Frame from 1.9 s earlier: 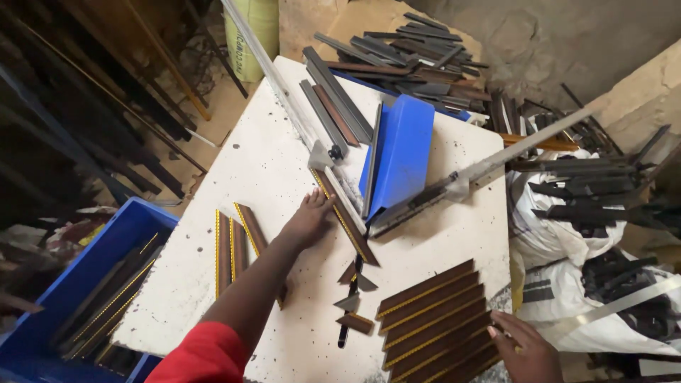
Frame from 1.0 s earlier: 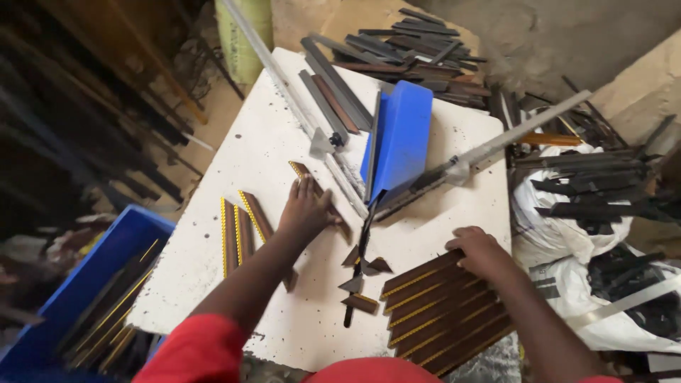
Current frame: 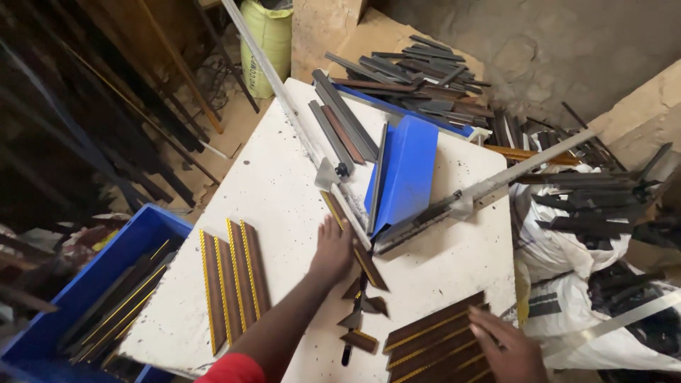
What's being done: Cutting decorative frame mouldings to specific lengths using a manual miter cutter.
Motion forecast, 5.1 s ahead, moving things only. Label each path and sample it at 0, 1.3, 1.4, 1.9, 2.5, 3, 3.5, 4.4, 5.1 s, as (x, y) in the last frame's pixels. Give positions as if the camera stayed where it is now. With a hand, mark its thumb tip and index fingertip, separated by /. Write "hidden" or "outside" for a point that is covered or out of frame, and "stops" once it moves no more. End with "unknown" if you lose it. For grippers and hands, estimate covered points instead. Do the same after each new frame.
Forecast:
brown gold-edged moulding strip: (354, 240) (313, 233) (287, 262) (259, 244) stops
brown gold-edged moulding strip: (431, 320) (439, 314) (442, 303) (352, 255) (355, 223) (350, 214) (297, 247) (269, 230) (269, 230)
brown gold-edged moulding strip: (434, 335) (434, 335) (434, 335) (434, 335) (434, 335) (434, 335) (446, 315) (354, 226) (350, 209)
left hand: (350, 243)/(343, 219) (320, 240)/(314, 217) (296, 264)/(295, 239) (350, 265)/(339, 239) (352, 243)/(342, 199) (356, 232)/(340, 189) (310, 254)/(307, 230) (332, 229)/(343, 208) (349, 216)/(341, 183)
right hand: (474, 328)/(473, 315) (480, 301)/(476, 289) (483, 299)/(482, 288) (399, 282)/(395, 271) (493, 333)/(491, 318) (487, 315)/(484, 299) (490, 312)/(488, 303) (486, 334)/(485, 322) (491, 326)/(489, 310)

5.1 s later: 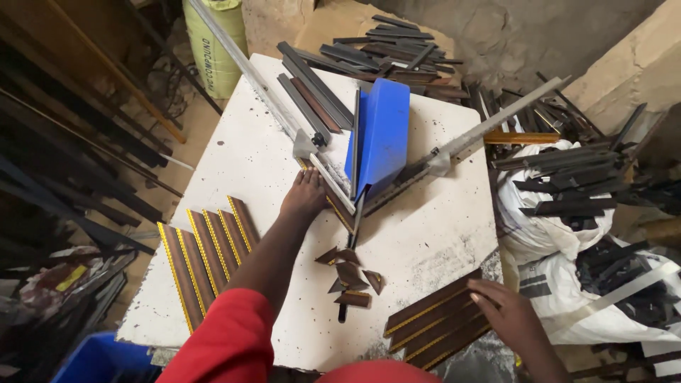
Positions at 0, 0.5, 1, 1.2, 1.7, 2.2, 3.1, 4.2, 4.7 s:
brown gold-edged moulding strip: (329, 198) (276, 250) (242, 265) stops
brown gold-edged moulding strip: (433, 302) (432, 321) (331, 258) (337, 243) (336, 214) (331, 208) (253, 251) stops
brown gold-edged moulding strip: (436, 319) (436, 319) (436, 319) (436, 319) (436, 319) (436, 319) (320, 252) (327, 212) (294, 227)
brown gold-edged moulding strip: (445, 331) (445, 331) (445, 331) (445, 331) (445, 331) (445, 331) (445, 331) (445, 331) (454, 362)
left hand: (330, 205)/(318, 172) (284, 247)/(279, 235) (333, 260)/(318, 236) (335, 246)/(329, 222) (333, 228)/(319, 190) (333, 215)/(317, 176) (318, 257)/(315, 234) (334, 225)/(321, 191) (321, 230)/(312, 206)
right hand: (476, 296)/(473, 282) (481, 303)/(478, 293) (389, 277)/(384, 266) (438, 295)/(433, 284) (486, 305)/(483, 292) (487, 310)/(474, 289) (384, 265)/(379, 256) (497, 317)/(495, 306) (500, 329)/(481, 315)

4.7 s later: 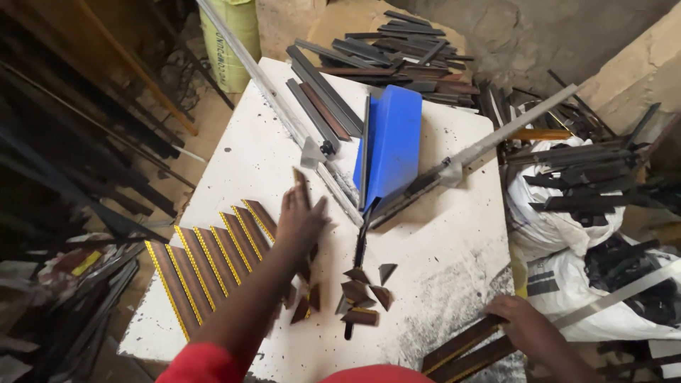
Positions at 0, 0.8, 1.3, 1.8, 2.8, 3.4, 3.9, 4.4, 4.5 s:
brown gold-edged moulding strip: (305, 213) (268, 220) stops
brown gold-edged moulding strip: (460, 345) (345, 238) (356, 229) (351, 219) (343, 211) (340, 213) (333, 214) (288, 237) (282, 231)
brown gold-edged moulding strip: (473, 362) (473, 362) (473, 362) (473, 362) (473, 362) (473, 362) (460, 375) (441, 291) (402, 263)
left hand: (329, 221)/(321, 198) (336, 238)/(326, 216) (335, 216)/(331, 192) (332, 229)/(330, 205) (327, 219)/(333, 195) (326, 210)/(325, 187) (330, 210)/(323, 185) (307, 238)/(298, 216) (303, 247)/(291, 227)
right hand: (505, 327)/(486, 312) (406, 265)/(403, 254) (498, 331)/(497, 317) (481, 321)/(477, 309) (482, 341)/(478, 330) (487, 333)/(481, 317) (499, 363)/(483, 331) (476, 307)/(475, 288) (439, 286)/(439, 268)

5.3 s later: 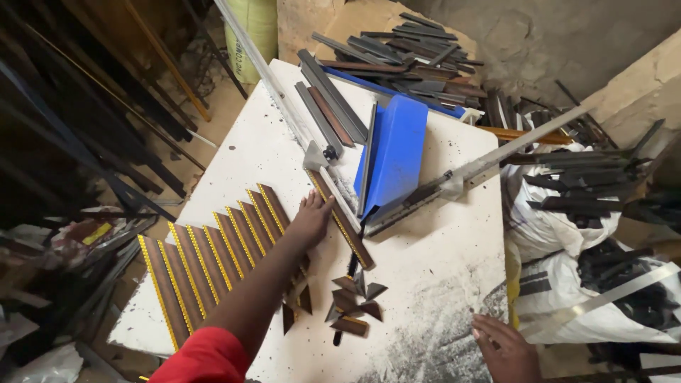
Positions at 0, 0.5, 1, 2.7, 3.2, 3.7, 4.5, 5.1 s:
brown gold-edged moulding strip: (340, 219) (336, 231) (323, 229) (286, 239) (286, 239) (286, 239) (251, 221) hidden
bunch of small triangular moulding offcuts: (354, 303) (354, 303) (354, 303) (430, 275) (483, 258) hidden hidden hidden
left hand: (323, 220)/(329, 196) (334, 235)/(323, 196) (331, 243)/(320, 199) unknown
right hand: (476, 333)/(475, 321) (504, 357)/(504, 343) (473, 361)/(473, 346) (406, 283)/(414, 268) (468, 259)/(476, 251) (508, 249)/(501, 250) (258, 230)/(273, 227) outside

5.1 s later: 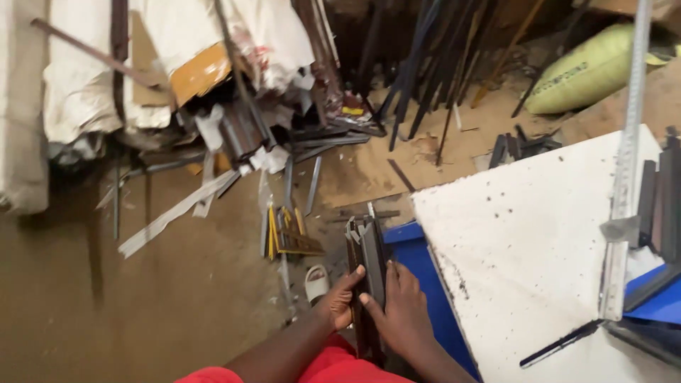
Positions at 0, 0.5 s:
left hand: (362, 267)/(379, 267) (261, 287)/(308, 281)
right hand: (366, 294)/(393, 260) (371, 345)/(375, 321)

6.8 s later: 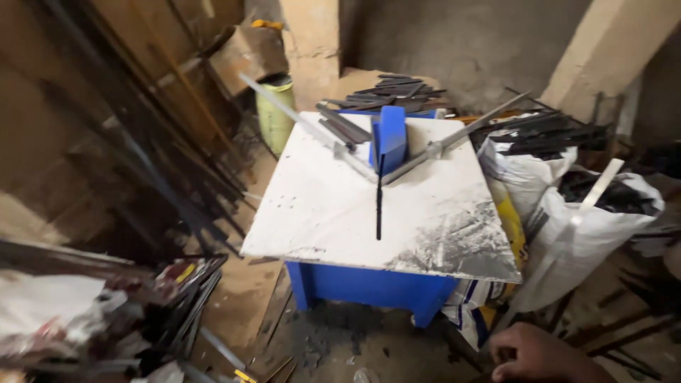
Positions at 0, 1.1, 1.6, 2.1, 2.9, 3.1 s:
right hand: (496, 379)/(500, 366) (396, 199)/(408, 180) (399, 194)/(414, 172) (400, 197)/(416, 176) (403, 198)/(419, 181) (402, 194)/(419, 174)

